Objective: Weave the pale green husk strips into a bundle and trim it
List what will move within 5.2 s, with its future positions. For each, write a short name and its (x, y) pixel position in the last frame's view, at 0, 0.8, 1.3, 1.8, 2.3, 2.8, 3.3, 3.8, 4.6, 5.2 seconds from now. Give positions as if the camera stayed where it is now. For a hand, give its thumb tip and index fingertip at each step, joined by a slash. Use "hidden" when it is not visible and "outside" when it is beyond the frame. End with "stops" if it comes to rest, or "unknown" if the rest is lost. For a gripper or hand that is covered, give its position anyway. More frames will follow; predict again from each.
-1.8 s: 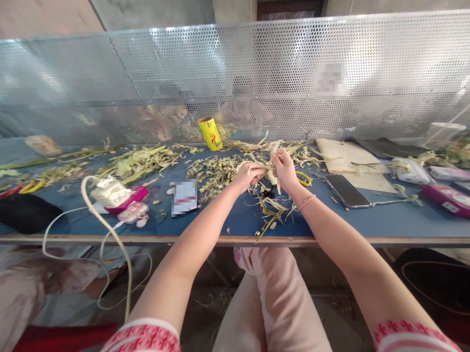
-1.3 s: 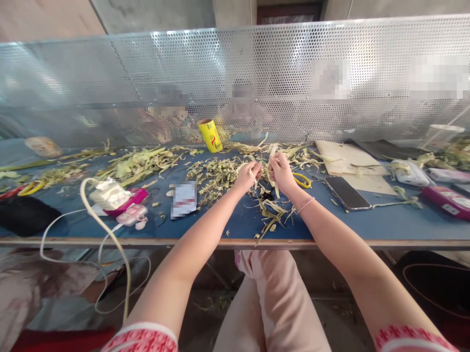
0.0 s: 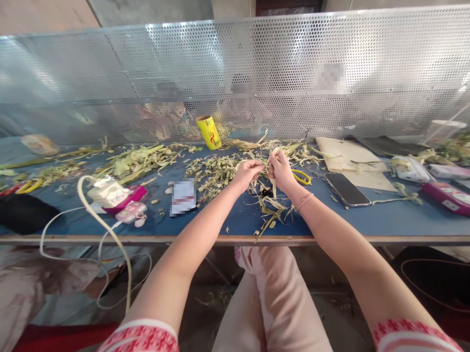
left hand: (267, 167)/(264, 168) (264, 160)/(263, 167) (262, 156)/(256, 166) (253, 152)/(251, 162) (258, 154)/(254, 161) (260, 156)/(260, 162) (259, 160)/(261, 166) unknown
right hand: (268, 152)/(274, 158) (266, 153)/(273, 159) (260, 157)/(269, 164) (261, 154)/(270, 161) (262, 152)/(270, 161) (263, 154)/(269, 161) (260, 158)/(266, 163) (261, 157)/(269, 161) (262, 155)/(268, 160) (263, 169)/(265, 170)

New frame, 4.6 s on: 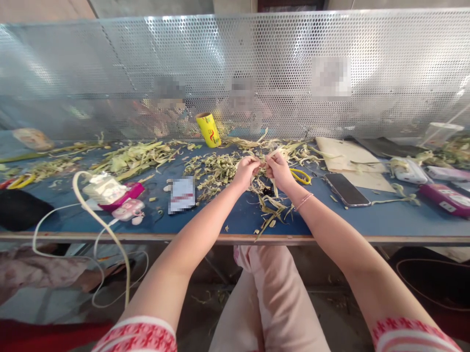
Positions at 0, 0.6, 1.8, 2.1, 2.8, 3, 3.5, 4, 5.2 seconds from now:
left hand: (261, 162)/(259, 163) (259, 165)/(258, 164) (260, 162)/(257, 164) (261, 157)/(254, 167) (259, 167)/(257, 168) (259, 167)/(257, 168) (258, 166)/(257, 167) (259, 160)/(256, 162) (257, 151)/(252, 159)
right hand: (263, 154)/(269, 159) (263, 168)/(266, 169) (267, 163)/(267, 161) (262, 167)/(261, 168) (264, 168)/(264, 169) (264, 169)/(265, 169) (264, 168)/(262, 169) (265, 162)/(265, 163) (260, 165)/(260, 168)

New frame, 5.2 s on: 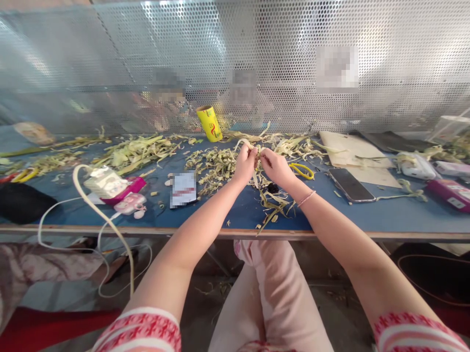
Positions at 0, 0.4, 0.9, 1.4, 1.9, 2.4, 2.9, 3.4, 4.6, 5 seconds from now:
left hand: (259, 144)/(254, 153) (257, 142)/(252, 152) (262, 146)/(256, 156) (259, 143)/(254, 154) (261, 145)/(254, 155) (255, 142)/(258, 148) (262, 153)/(260, 158) (262, 155)/(259, 157) (256, 154)/(257, 155) (257, 153)/(254, 156)
right hand: (261, 159)/(262, 163) (261, 158)/(261, 162) (262, 158)/(263, 161) (262, 157)/(263, 160) (263, 158)/(264, 160) (265, 158)/(264, 160) (262, 156)/(267, 159) (276, 140)/(267, 150) (260, 168)/(252, 168) (258, 169)/(253, 168)

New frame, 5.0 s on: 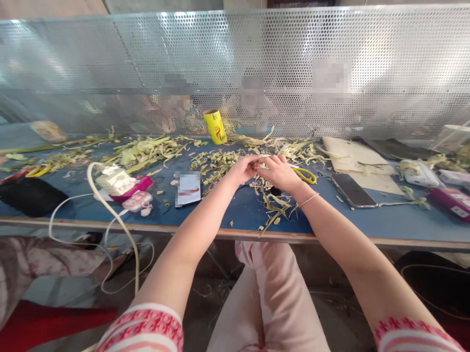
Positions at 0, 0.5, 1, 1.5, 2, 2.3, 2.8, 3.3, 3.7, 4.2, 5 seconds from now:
pale green husk strip bundle: (261, 165) (266, 162) (269, 162) (266, 162) (263, 165) (265, 164) stops
left hand: (261, 156)/(258, 159) (265, 165)/(265, 166) (267, 163)/(263, 169) (262, 165)/(258, 170) (265, 171)/(262, 173) (266, 158)/(265, 167) (267, 157)/(265, 168) (273, 161)/(268, 173) (270, 160)/(266, 166) (271, 160)/(265, 163) (268, 160)/(265, 161)
right hand: (261, 172)/(256, 171) (268, 161)/(269, 162) (266, 161)/(271, 163) (270, 165)/(270, 163) (264, 167)/(263, 167) (267, 163)/(265, 164) (270, 159)/(271, 168) (274, 152)/(274, 154) (283, 142)/(277, 151) (272, 153)/(274, 162) (270, 162)/(274, 168)

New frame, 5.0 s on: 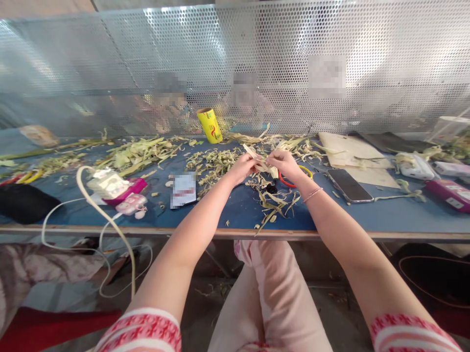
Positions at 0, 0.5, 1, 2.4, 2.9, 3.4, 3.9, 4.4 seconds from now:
left hand: (263, 158)/(260, 159) (261, 161)/(262, 157) (266, 160)/(265, 160) (253, 151)/(253, 154) (252, 148)/(253, 149) (246, 144)/(247, 146) (249, 141)/(247, 145) (238, 140)/(246, 147)
right hand: (265, 160)/(269, 166) (262, 158)/(273, 166) (264, 151)/(266, 158) (264, 150)/(265, 156) (281, 144)/(280, 151) (282, 142)/(284, 151) (288, 141)/(288, 151) (286, 141)/(281, 150)

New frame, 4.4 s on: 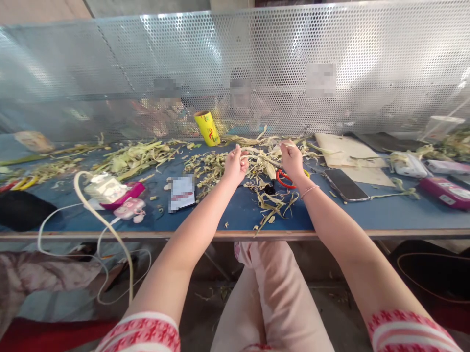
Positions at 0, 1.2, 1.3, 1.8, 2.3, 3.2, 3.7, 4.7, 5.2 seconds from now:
pale green husk strip bundle: (266, 159) (266, 161) (266, 161) (261, 162) (258, 162) (259, 161) (256, 159) (256, 159) (260, 161)
left hand: (236, 142)/(243, 149) (254, 150)/(260, 161) (253, 150)/(260, 161) (255, 148)/(262, 157) (251, 150)/(251, 161) (254, 152)/(254, 159) (247, 146)/(250, 153) (250, 145)/(250, 154) (255, 156)/(252, 159)
right hand: (283, 143)/(278, 152) (280, 142)/(276, 149) (278, 142)/(274, 151) (273, 144)/(270, 152) (260, 155)/(264, 165) (262, 152)/(264, 155) unknown

